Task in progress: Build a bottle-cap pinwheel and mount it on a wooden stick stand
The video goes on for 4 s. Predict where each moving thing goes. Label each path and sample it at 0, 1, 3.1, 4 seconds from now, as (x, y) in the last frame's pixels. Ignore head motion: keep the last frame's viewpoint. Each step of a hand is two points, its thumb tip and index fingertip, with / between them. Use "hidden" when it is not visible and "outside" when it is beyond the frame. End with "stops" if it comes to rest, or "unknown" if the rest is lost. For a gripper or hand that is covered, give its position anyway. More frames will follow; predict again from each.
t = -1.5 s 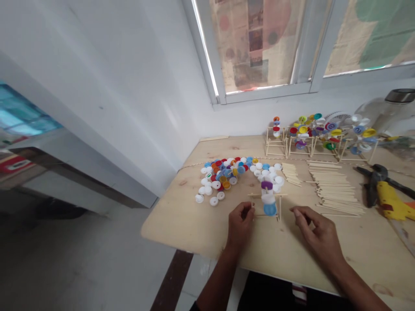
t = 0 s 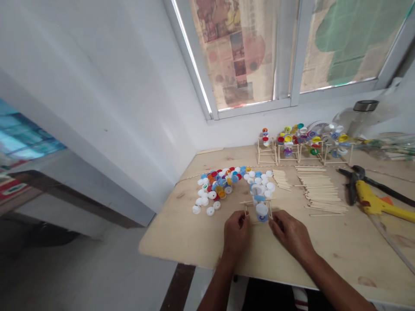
bottle-cap pinwheel on wooden stick stand: (260, 206) (259, 207) (251, 173) (244, 172)
left hand: (247, 218)/(249, 216) (248, 217)/(251, 219) (239, 180)/(241, 182) (235, 179)/(235, 181)
right hand: (273, 221)/(274, 224) (275, 222)/(273, 223) (263, 184)/(262, 183) (260, 201)/(256, 196)

